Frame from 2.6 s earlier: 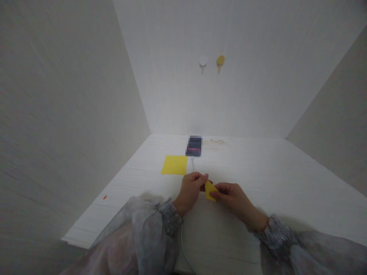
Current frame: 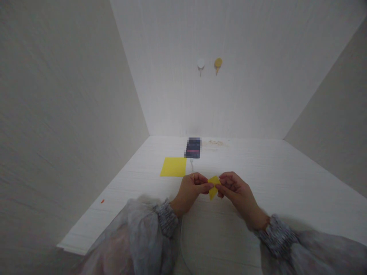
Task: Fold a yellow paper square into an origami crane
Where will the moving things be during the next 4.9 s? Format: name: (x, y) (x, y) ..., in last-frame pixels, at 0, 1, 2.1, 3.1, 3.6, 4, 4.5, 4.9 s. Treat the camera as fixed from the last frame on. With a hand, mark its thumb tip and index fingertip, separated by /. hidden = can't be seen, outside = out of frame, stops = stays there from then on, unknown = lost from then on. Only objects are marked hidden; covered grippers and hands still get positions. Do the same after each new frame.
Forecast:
left hand: (214, 185)/(208, 183) (213, 189)/(211, 187) (209, 182)/(208, 182) (213, 189)/(205, 178) (212, 187)/(203, 178) (210, 183)/(204, 178) (208, 178)/(202, 176) (211, 183)/(201, 175)
right hand: (218, 185)/(220, 179) (217, 189)/(216, 187) (212, 193)/(215, 181) (214, 192)/(216, 181) (214, 192)/(216, 181) (213, 192)/(215, 181) (213, 193)/(216, 182) (211, 189)/(215, 177)

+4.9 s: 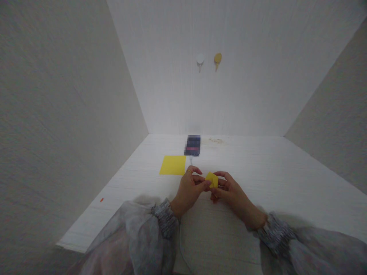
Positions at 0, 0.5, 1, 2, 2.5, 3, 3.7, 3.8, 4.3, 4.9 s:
folded yellow origami paper: (212, 180) (213, 181) (212, 183) (216, 192) (217, 198) (214, 191) (213, 195) (212, 195) (213, 200) (213, 201)
left hand: (211, 181)/(201, 174) (213, 185)/(203, 178) (211, 183)/(200, 175) (213, 186)/(211, 184) (214, 190)/(212, 187) (214, 187)/(209, 181) (214, 187)/(201, 177) (213, 187)/(201, 176) (214, 190)/(205, 180) (215, 192)/(204, 178)
right hand: (211, 188)/(215, 175) (213, 190)/(213, 181) (212, 195)/(212, 180) (220, 186)/(218, 187) (221, 191)/(220, 190) (217, 185)/(215, 188) (214, 186)/(213, 190) (214, 187)/(213, 191) (214, 191)/(215, 196) (215, 191)/(215, 197)

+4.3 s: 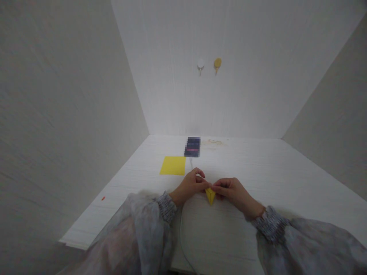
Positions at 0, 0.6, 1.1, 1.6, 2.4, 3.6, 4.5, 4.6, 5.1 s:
folded yellow origami paper: (210, 196) (210, 196) (211, 193) (213, 186) stops
left hand: (211, 186)/(204, 178) (212, 188)/(202, 176) (210, 184)/(201, 175) (212, 185)/(204, 174) (209, 179)/(210, 179) (208, 186)/(213, 182) (215, 198)/(214, 185) (215, 197)/(215, 183) (215, 192)/(213, 182)
right hand: (211, 187)/(212, 192) (213, 187)/(212, 193) (214, 184)/(214, 191) (215, 179)/(214, 182) (215, 187)/(212, 181) (220, 197)/(213, 195) (219, 196)/(216, 199) (220, 195)/(216, 196) (220, 183)/(218, 187)

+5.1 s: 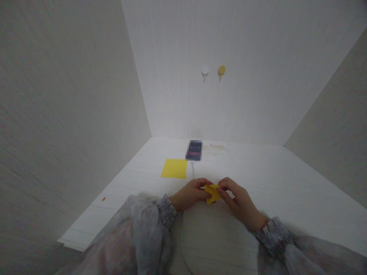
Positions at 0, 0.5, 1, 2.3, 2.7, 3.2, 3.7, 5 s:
folded yellow origami paper: (213, 192) (211, 194) (214, 189) (211, 184) (211, 187) (213, 189) (213, 188) (212, 182)
left hand: (215, 197)/(214, 187) (213, 199)/(213, 184) (212, 192)/(213, 183) (208, 188)/(211, 178) (206, 189)/(212, 181) (212, 185)/(215, 181) (215, 190)/(216, 181) (213, 182)/(215, 175)
right hand: (220, 189)/(219, 192) (216, 191)/(212, 191) (216, 188)/(213, 188) (219, 183)/(211, 178) (219, 187)/(209, 179) (219, 188)/(210, 182) (221, 187)/(211, 180) (217, 181)/(213, 178)

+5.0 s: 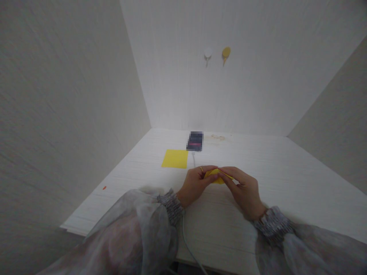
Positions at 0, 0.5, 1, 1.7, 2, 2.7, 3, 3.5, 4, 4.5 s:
left hand: (218, 176)/(220, 168) (217, 175)/(219, 169) (214, 172)/(217, 168) (213, 171)/(215, 167) (212, 170)/(214, 166) (211, 170)/(212, 166) (211, 170)/(213, 167) (211, 171)/(214, 167) (213, 173)/(215, 169) (213, 173)/(215, 173)

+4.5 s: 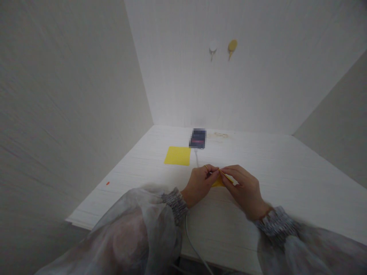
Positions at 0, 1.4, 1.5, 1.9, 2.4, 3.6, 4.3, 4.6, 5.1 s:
left hand: (219, 172)/(221, 171) (221, 176)/(218, 175) (221, 175)/(217, 173) (218, 171)/(215, 168) (220, 175)/(218, 167) (219, 170)/(220, 173) (220, 173)/(221, 176) (222, 175)/(224, 177) (229, 183)/(227, 175)
right hand: (223, 176)/(219, 173) (225, 180)/(218, 171) (225, 180)/(218, 172) (226, 178)/(225, 164) (227, 174)/(224, 171) (221, 173)/(227, 180) (225, 178)/(224, 173) stops

